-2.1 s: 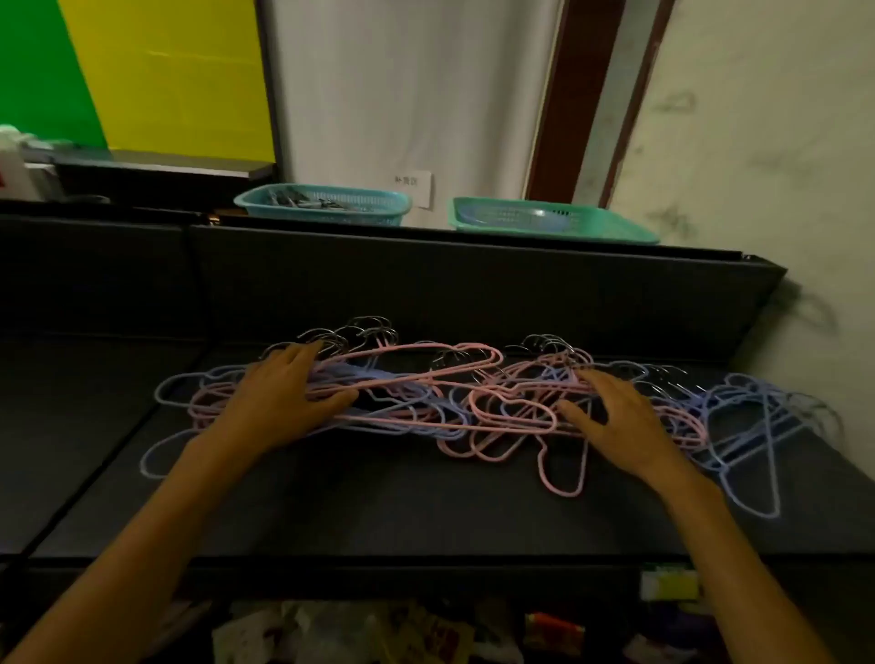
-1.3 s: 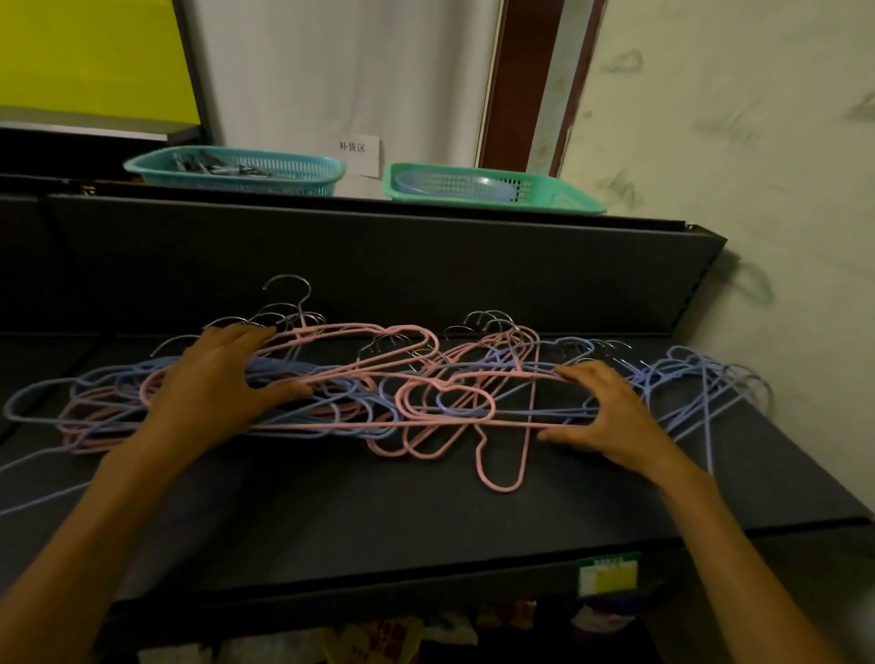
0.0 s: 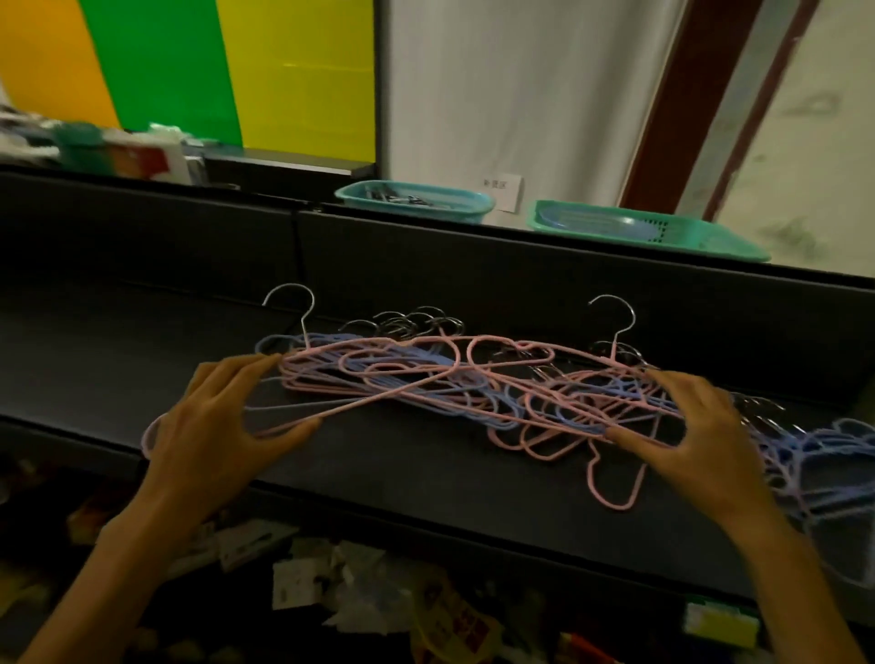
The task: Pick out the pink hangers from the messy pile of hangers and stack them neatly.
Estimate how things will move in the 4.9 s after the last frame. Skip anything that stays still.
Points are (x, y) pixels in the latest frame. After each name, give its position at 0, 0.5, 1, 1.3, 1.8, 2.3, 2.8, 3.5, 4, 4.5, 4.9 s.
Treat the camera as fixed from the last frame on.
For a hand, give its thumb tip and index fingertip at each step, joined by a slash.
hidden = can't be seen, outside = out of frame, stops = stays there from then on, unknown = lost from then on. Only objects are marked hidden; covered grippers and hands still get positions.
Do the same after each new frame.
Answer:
pink hanger: (304, 387) outside outside outside outside outside outside outside outside stops
pink hanger: (608, 397) (281, 389) (99, 336) (86, 316) (24, 325) outside stops
left hand: (317, 431)/(284, 358) outside outside outside outside outside outside outside outside outside outside/(3, 271)
right hand: (610, 438)/(647, 370) (256, 434)/(316, 365) (72, 369)/(121, 312) (53, 340)/(108, 293) outside/(49, 303) outside/(20, 307) (51, 308)/(87, 288) (73, 310)/(106, 292) (61, 309)/(95, 291) (52, 314)/(85, 296) (16, 310)/(53, 291)

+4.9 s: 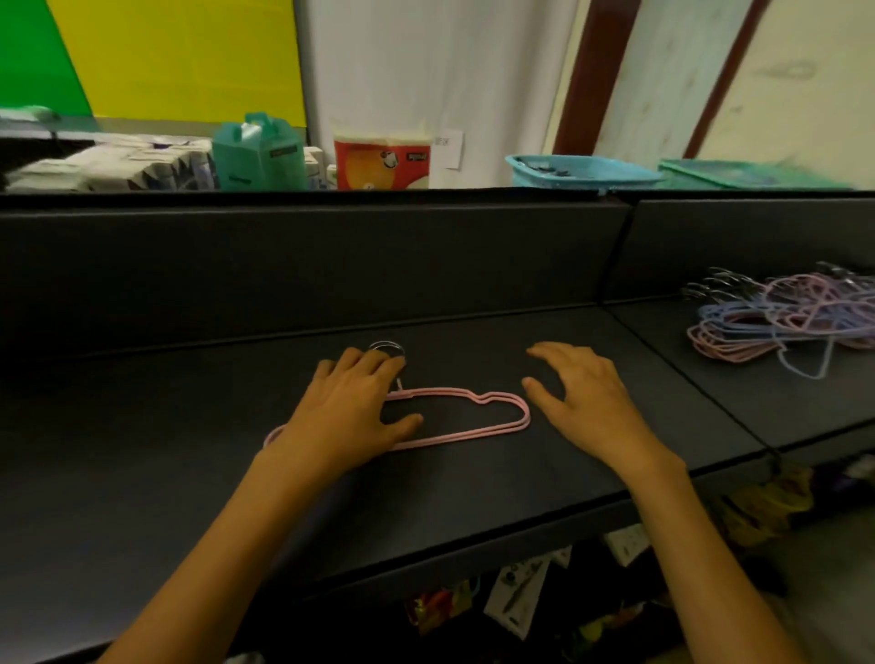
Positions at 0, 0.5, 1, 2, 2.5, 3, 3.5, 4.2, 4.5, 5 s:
pink hanger: hidden hidden hidden (769, 305) (769, 305) (770, 300) (768, 296) (794, 297) (792, 294) (846, 293)
left hand: (425, 413)/(409, 345) (653, 420)/(636, 352) outside outside outside/(842, 288) (825, 307)/(774, 285) (822, 304)/(774, 276) (845, 310)/(808, 275) (843, 308)/(805, 272) outside/(856, 274)
right hand: (525, 379)/(529, 345) (755, 440)/(761, 398) outside outside outside outside outside outside outside outside

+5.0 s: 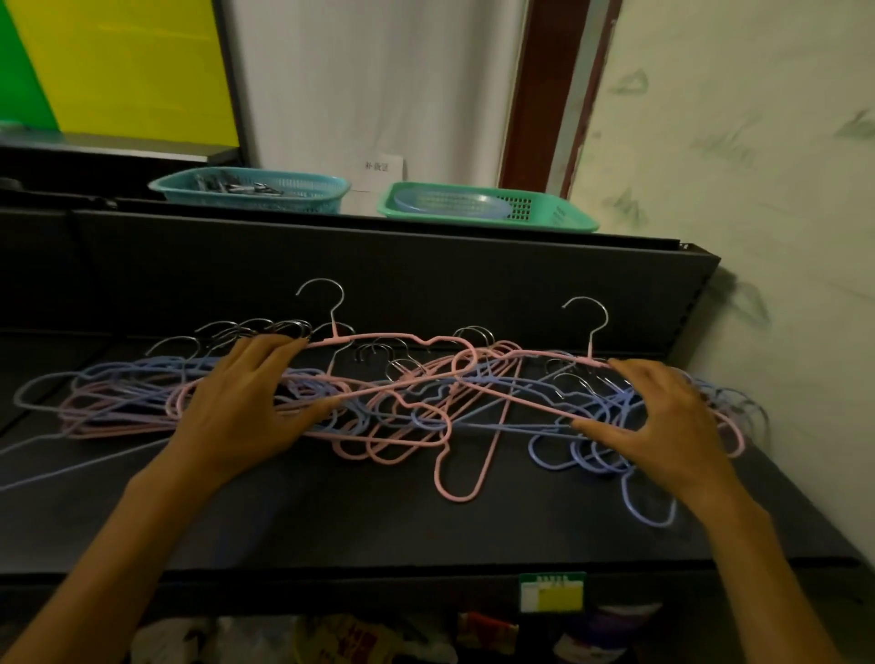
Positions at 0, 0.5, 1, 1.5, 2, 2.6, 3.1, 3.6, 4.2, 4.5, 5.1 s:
pink hanger: (331, 371) (195, 426) outside outside outside outside outside outside outside outside outside
pink hanger: (591, 392) (476, 403) (96, 467) outside outside outside outside outside outside outside hidden
left hand: (341, 407)/(303, 342) (188, 480)/(145, 402) outside outside outside outside outside outside outside outside outside
right hand: (576, 424)/(611, 359) (466, 439)/(491, 367) (37, 532)/(145, 406) outside outside outside outside outside outside outside outside

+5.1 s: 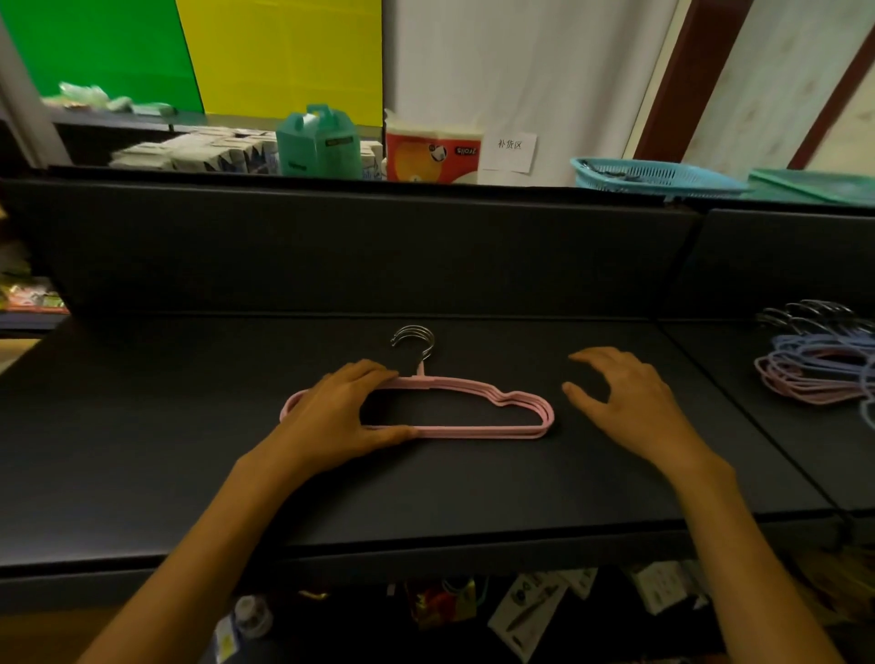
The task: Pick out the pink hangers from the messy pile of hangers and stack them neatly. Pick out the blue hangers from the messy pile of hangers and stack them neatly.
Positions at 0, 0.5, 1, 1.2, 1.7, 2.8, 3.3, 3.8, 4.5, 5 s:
pink hanger: hidden hidden hidden hidden outside outside outside outside outside (729, 413)
blue hanger: hidden hidden outside outside outside outside outside outside (794, 506) (541, 597)
left hand: (421, 432)/(408, 368) (424, 431)/(409, 365) (589, 409)/(580, 346) (701, 430)/(690, 365) outside outside outside outside outside/(760, 515) outside/(472, 607)
right hand: (564, 384)/(571, 348) (565, 392)/(569, 355) (685, 433)/(693, 390) (835, 482)/(843, 438) outside outside outside outside outside (754, 461)/(731, 376)

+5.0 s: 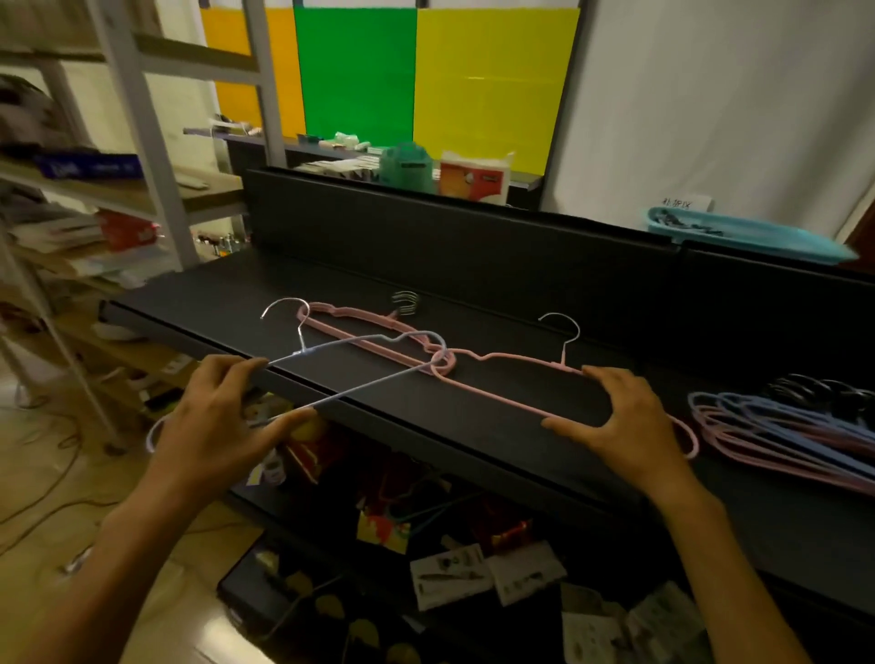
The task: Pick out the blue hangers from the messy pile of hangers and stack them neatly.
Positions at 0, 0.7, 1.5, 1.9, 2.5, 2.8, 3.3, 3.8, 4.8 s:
pink hanger: (562, 393) (414, 331) (370, 327) (370, 326) (369, 329) (369, 329) (369, 329) (369, 329) hidden
blue hanger: (304, 381) (271, 284) (292, 257) (293, 259) (261, 260) (234, 264) (227, 276) (214, 268) hidden
left hand: (305, 422)/(266, 360) (265, 310)/(254, 269) (281, 279)/(294, 247) (284, 281)/(295, 250) (250, 281)/(258, 251) (223, 279)/(238, 255) (222, 290)/(245, 267) (300, 290)/(323, 254) (755, 522)/(772, 456)
right hand: (546, 423)/(582, 367) (395, 343)/(435, 308) (351, 339)/(400, 312) (350, 339)/(398, 310) (375, 304)/(396, 289) (348, 294)/(373, 279) (328, 298)/(354, 289) (374, 331)/(403, 316) outside

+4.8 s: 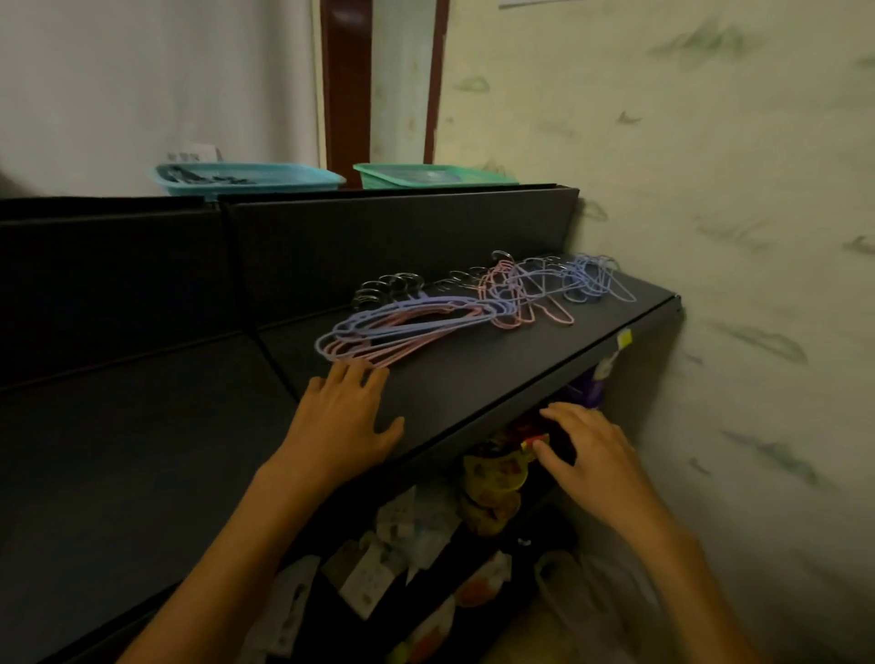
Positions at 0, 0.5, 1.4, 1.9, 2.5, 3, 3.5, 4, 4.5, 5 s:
blue hanger: (396, 322) (396, 322) (424, 314) (465, 302) (462, 291) (460, 289) (472, 292) (471, 297) (427, 323) (240, 502)
blue hanger: hidden hidden (543, 278) (542, 280) (545, 280) (557, 286) (561, 287) (572, 281) (551, 278) (449, 335)
left hand: (411, 414)/(391, 358) (446, 327)/(412, 281) (470, 318)/(424, 285) (505, 306)/(467, 270) (505, 293)/(460, 264) (500, 294)/(462, 261) (516, 297)/(472, 266) (518, 304)/(473, 270) (488, 323)/(426, 294) (356, 493)/(226, 453)
right hand: (534, 443)/(539, 408) (535, 323)/(536, 301) (539, 285)/(531, 266) (548, 286)/(528, 260) (548, 297)/(533, 265) (570, 303)/(545, 271) (573, 303)/(552, 271) (580, 297)/(564, 263) (558, 297)/(542, 259) (454, 365)/(435, 308)

